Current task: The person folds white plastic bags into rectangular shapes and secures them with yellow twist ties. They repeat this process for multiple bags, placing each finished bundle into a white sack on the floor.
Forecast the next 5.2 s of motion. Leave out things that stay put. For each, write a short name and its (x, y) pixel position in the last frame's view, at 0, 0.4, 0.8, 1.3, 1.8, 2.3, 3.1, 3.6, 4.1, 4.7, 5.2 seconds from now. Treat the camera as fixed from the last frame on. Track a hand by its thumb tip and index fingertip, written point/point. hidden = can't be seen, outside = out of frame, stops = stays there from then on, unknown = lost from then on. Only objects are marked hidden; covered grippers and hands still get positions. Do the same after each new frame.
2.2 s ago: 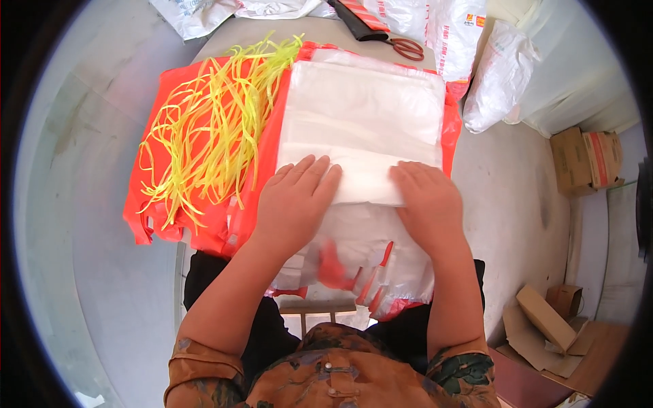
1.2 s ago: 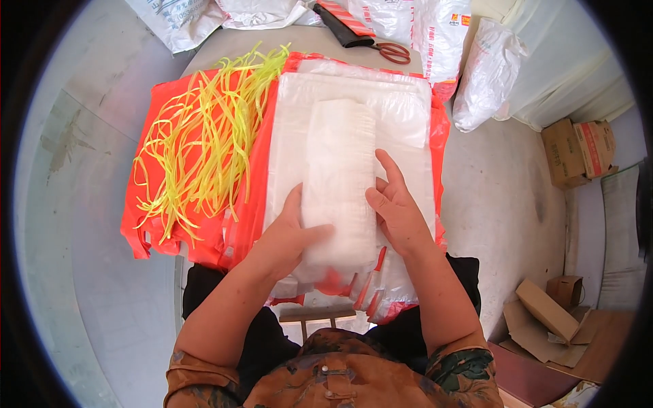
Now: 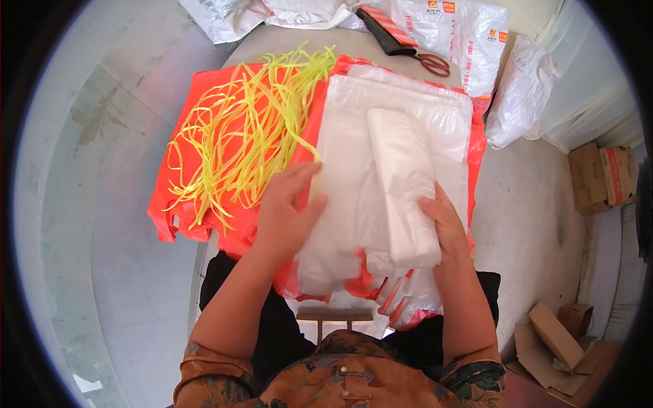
bundle of folded white plastic bags: (405, 186) (396, 197) stops
yellow tie strip: (310, 153) (340, 170) (341, 181) (353, 186) (428, 196) (429, 200) (379, 185) (368, 194) (387, 201) (385, 201) (387, 209)
left hand: (326, 202)/(319, 166) (377, 246)/(389, 224) (334, 186)/(346, 167) (335, 188)/(346, 170) (349, 198)/(355, 181) (381, 231)/(396, 213) (383, 235)/(394, 197) (399, 251)/(412, 228) (373, 207)/(375, 197) (375, 209)/(373, 202) (374, 205)/(370, 201)
right hand: (418, 199)/(409, 168) (412, 208)/(401, 181) (405, 211)/(409, 175) (440, 200)/(437, 178) (493, 204)/(493, 208) (440, 213)/(435, 210) (397, 201)/(397, 197) (389, 216)/(382, 200) (386, 208)/(386, 201) (397, 205)/(388, 195) (392, 209)/(385, 196)

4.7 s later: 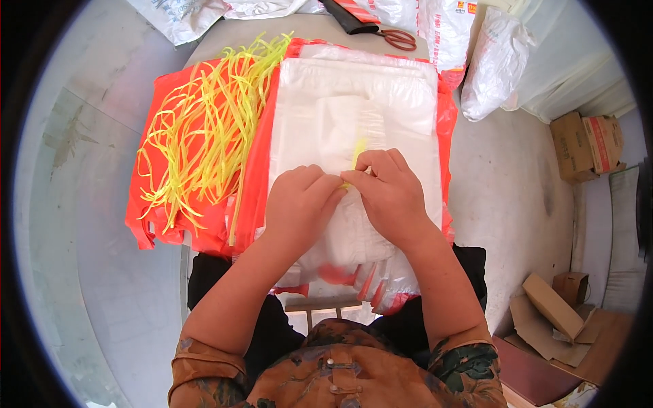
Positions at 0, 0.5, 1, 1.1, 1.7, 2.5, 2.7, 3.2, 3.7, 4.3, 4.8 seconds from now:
bundle of folded white plastic bags: (353, 177) (353, 177) (353, 177) (353, 177) (353, 177) (350, 191) (349, 191) stops
yellow tie strip: (348, 183) (351, 190) (343, 176) (342, 172) (343, 175) (337, 187) (334, 189) (335, 190) (336, 174) (341, 185) (340, 190)
left hand: (338, 192)/(335, 185) (337, 187)/(333, 184) (321, 177)/(318, 178) (310, 174)/(306, 176) (311, 178)/(303, 185) (321, 187)/(317, 190) (328, 194)/(327, 198) (327, 194)/(338, 170) (331, 190)/(330, 184) stops
right hand: (361, 185)/(350, 176) (357, 190)/(347, 177) (361, 178)/(353, 168) (368, 175)/(362, 164) (376, 176)/(375, 170) (349, 190)/(360, 194) (343, 194)/(346, 191) (343, 195)/(339, 189) (346, 195)/(336, 184) (350, 188)/(342, 177) (350, 199)/(341, 188)

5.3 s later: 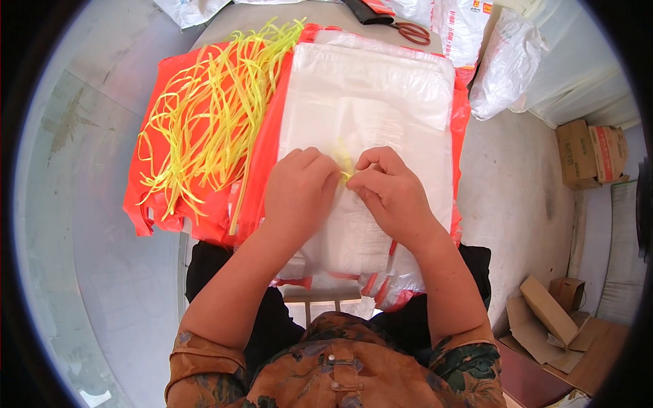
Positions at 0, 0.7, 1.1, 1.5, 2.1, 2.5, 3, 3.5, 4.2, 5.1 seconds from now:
bundle of folded white plastic bags: (362, 185) (365, 182) (341, 193) (341, 174) (379, 165) (427, 167) (497, 280) (430, 317) (419, 295) (406, 302)
yellow tie strip: (347, 175) (351, 181) (343, 191) (344, 174) (379, 163) (431, 154) (500, 279) (429, 318) (421, 295) (414, 304)
left hand: (332, 174)/(329, 174) (333, 191)/(327, 183) (321, 180)/(339, 177) (328, 183)/(329, 156) (318, 176)/(310, 135) (331, 189)/(325, 139) (311, 176)/(315, 134) (302, 164)/(307, 126) (298, 165)/(295, 123) unknown
right hand: (358, 191)/(353, 185) (385, 188)/(395, 145) (389, 190)/(395, 134) (366, 196)/(387, 145) (385, 183)/(391, 145) (444, 177)/(461, 134) (502, 295)/(511, 273) (430, 326)/(436, 315) (414, 306)/(421, 301) (402, 298)/(407, 292)

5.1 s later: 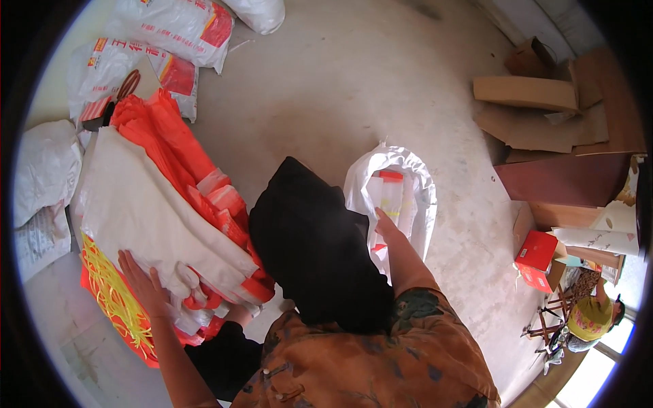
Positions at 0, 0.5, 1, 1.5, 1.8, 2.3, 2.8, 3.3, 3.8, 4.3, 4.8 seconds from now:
bundle of folded white plastic bags: (380, 219) (403, 203) hidden hidden hidden hidden hidden hidden hidden hidden hidden
yellow tie strip: (388, 214) (403, 209) hidden hidden hidden hidden hidden hidden hidden hidden hidden
bunch of white plastic bags with handles: (155, 219) (155, 219) (155, 219) (155, 219) (143, 228) (137, 235) (136, 233) (136, 237) (133, 237) (133, 238) (141, 226)
right hand: (372, 221)/(374, 211) (379, 219)/(377, 215) (279, 128)/(273, 100) (150, 221)/(130, 203) (171, 251)/(145, 245) (151, 249)/(142, 246) (147, 245)/(142, 242) (144, 239)/(137, 235) (164, 262)/(155, 264) (180, 275)/(174, 276) (184, 270)/(177, 274)

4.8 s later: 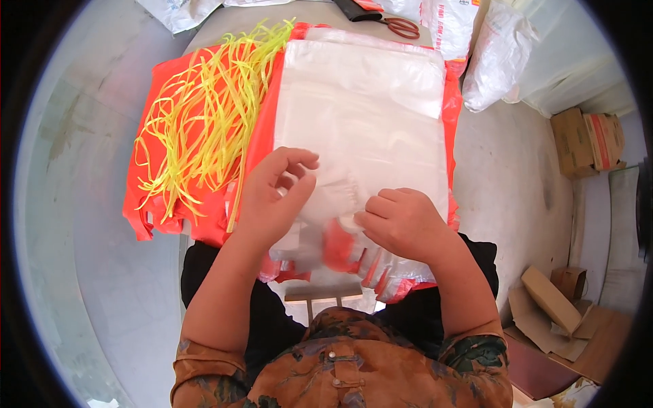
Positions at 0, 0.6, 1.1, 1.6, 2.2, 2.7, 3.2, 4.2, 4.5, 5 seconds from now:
left hand: (311, 182)/(316, 161) (325, 187)/(335, 172) (336, 189)/(346, 177) (339, 189)/(347, 179) (340, 212)/(346, 203) (336, 198)/(341, 189) (335, 193)/(341, 189) (333, 195)/(340, 191) (338, 216)/(347, 208) (338, 223)/(347, 217)
right hand: (373, 223)/(371, 222) (371, 226)/(371, 227) (368, 227)/(369, 226) (369, 223)/(368, 221) (382, 200)/(380, 191) (434, 179)/(435, 162) (429, 179)/(431, 151) (424, 241)/(409, 206) (431, 258)/(413, 247) (408, 223)/(385, 199)

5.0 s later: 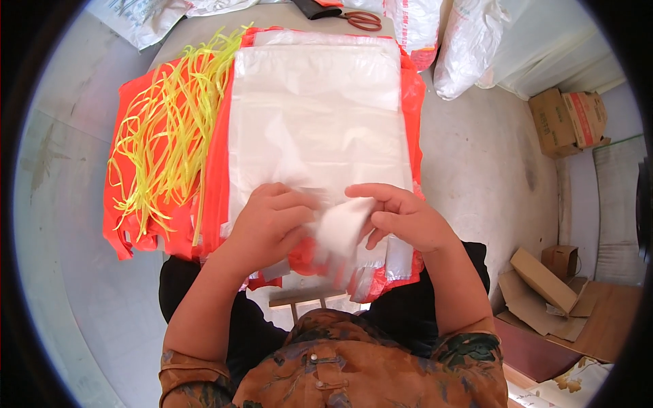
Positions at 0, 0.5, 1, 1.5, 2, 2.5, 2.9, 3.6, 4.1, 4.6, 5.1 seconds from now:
left hand: (301, 227)/(307, 220) (300, 232)/(307, 222) (301, 233)/(310, 225) (310, 223)/(311, 217) (309, 202)/(303, 198) (295, 216)/(308, 195) (288, 206)/(304, 188) (267, 220)/(267, 191) (260, 184)/(253, 188) (263, 162)/(255, 172) (245, 163)/(235, 147)
right hand: (371, 221)/(346, 198) (339, 205)/(329, 188) (322, 199)/(319, 186) (331, 197)/(320, 185) (338, 228)/(329, 220) (343, 212)/(325, 202) (345, 203)/(327, 191) (345, 202)/(332, 194) (346, 173)/(341, 173) (378, 182)/(376, 146) (387, 179)/(386, 162)

